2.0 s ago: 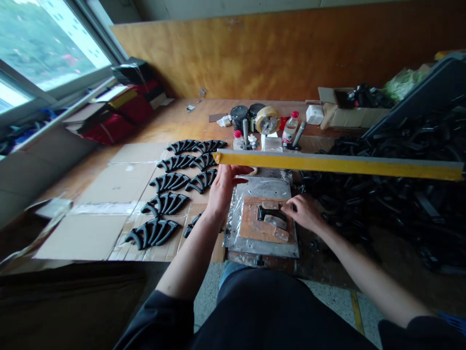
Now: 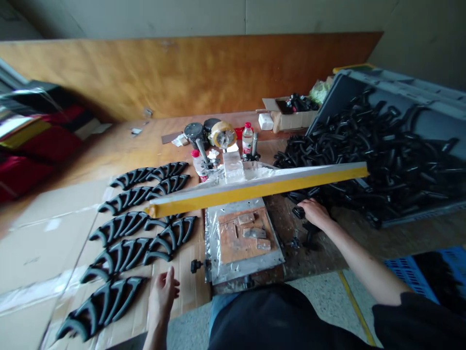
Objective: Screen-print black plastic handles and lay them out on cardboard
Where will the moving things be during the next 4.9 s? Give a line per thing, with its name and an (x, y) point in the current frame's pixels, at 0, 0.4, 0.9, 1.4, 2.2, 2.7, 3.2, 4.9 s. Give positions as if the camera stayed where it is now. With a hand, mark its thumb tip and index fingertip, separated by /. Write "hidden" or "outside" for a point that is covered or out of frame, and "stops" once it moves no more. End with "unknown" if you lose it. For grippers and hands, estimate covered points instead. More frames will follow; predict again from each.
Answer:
aluminium screen-printing frame with yellow edge: (255, 187) (255, 187) (255, 187) (259, 228) (253, 228) (253, 229) (268, 179) (256, 231)
small ink-covered squeegee: (233, 165) (233, 165) (233, 165) (233, 165) (251, 238) (237, 212) (231, 157) (231, 157)
black plastic handle: (301, 211) (306, 205) (249, 234) hidden hidden hidden (187, 286) (187, 286)
left hand: (176, 266)/(176, 276) (186, 256)/(187, 261) (188, 211)/(194, 210) (201, 228)/(211, 224) (221, 243)/(217, 233) (220, 242)/(215, 232) (184, 196)/(199, 190) (207, 238)/(213, 231)
right hand: (303, 210)/(294, 207) (298, 203)/(295, 197) (234, 243)/(233, 227) (278, 187)/(274, 188) (254, 234)/(252, 239) (239, 220)/(234, 213) (264, 202)/(267, 204) (266, 199)/(268, 196)

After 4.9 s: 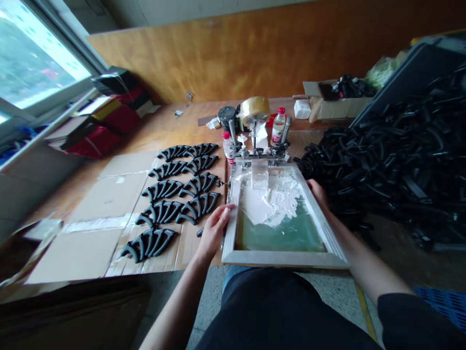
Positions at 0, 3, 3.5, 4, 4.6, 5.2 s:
aluminium screen-printing frame with yellow edge: (275, 213) (291, 154) (291, 154) (276, 212) (270, 212) (271, 212)
small ink-covered squeegee: (260, 175) (260, 175) (260, 175) (260, 175) (260, 217) (258, 200)
black plastic handle: hidden (325, 197) (273, 211) hidden hidden hidden
right hand: (288, 189)/(291, 187) (331, 205)/(335, 210) (286, 214)/(272, 203) (304, 196)/(305, 187) (269, 214)/(266, 218) (261, 208)/(256, 203)

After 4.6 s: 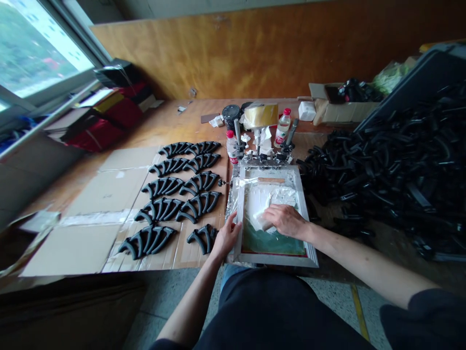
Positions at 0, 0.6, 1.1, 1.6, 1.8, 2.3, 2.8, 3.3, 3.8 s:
aluminium screen-printing frame with yellow edge: (272, 214) (274, 214) (304, 177) (313, 159) (313, 159) (313, 159) (283, 213) (273, 214) (274, 215)
small ink-covered squeegee: (264, 220) (264, 203) (266, 147) (266, 147) (266, 147) (266, 147) (266, 147) (261, 199) (264, 223)
black plastic handle: hidden hidden (270, 214) (231, 239) (183, 252) (192, 246) stops
black plastic handle: hidden hidden hidden hidden (311, 200) (268, 214) hidden hidden hidden
left hand: (240, 223)/(237, 213) (240, 222)/(237, 213) (221, 172)/(232, 168) (226, 232)/(235, 239) (195, 243)/(201, 255) (207, 203)/(211, 208) (225, 205)/(235, 202) (240, 225)/(237, 215) (240, 225)/(238, 217)
right hand: (272, 216)/(269, 220) (264, 210)/(259, 204) (295, 193)/(298, 195) (279, 212)/(281, 214) (306, 206)/(307, 200) (278, 211)/(268, 207) (293, 217)/(287, 223) (266, 204)/(264, 204) (274, 221)/(267, 222)

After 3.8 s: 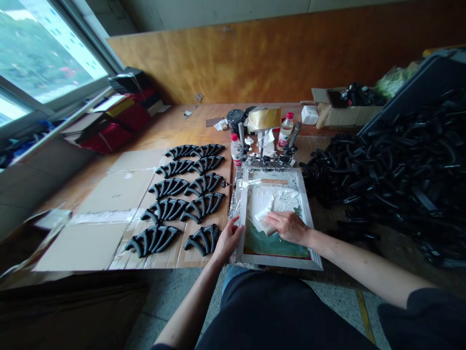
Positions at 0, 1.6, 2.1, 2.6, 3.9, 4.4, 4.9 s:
aluminium screen-printing frame with yellow edge: (276, 216) (303, 158) (303, 158) (285, 211) (278, 218) (315, 159) (290, 159)
small ink-covered squeegee: (267, 223) (267, 145) (267, 145) (267, 145) (267, 188) (269, 144) (269, 144)
black plastic handle: hidden (329, 243) (266, 215) hidden hidden (272, 216) (223, 232)
left hand: (243, 225)/(240, 217) (196, 247)/(202, 263) (211, 206)/(215, 211) (226, 204)/(237, 201) (242, 220)/(238, 211) (222, 160)/(239, 161) (226, 229)/(237, 235)
right hand: (277, 221)/(269, 223) (341, 240)/(326, 236) (272, 216)/(262, 213) (320, 186)/(310, 184) (265, 195)/(261, 183) (289, 200)/(292, 200) (234, 239)/(236, 238)

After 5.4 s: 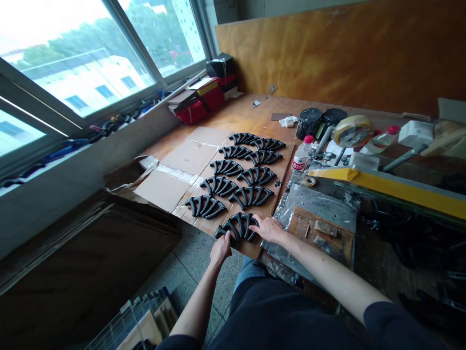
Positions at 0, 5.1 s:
flattened taped cardboard box: (181, 168) (222, 176)
left hand: (230, 231)/(232, 245) (189, 203)/(195, 205)
right hand: (249, 227)/(253, 218) (257, 136)/(258, 139)

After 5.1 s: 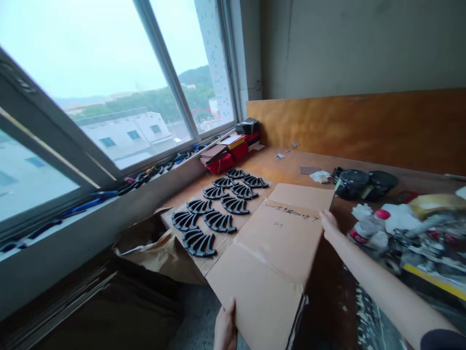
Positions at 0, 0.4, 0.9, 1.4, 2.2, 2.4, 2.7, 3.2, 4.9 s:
aluminium screen-printing frame with yellow edge: (441, 287) (441, 287) (441, 287) (441, 287) outside outside outside outside hidden
flattened taped cardboard box: (273, 253) (296, 266) (342, 291) stops
right hand: (316, 205)/(313, 206) (344, 276)/(339, 268) unknown

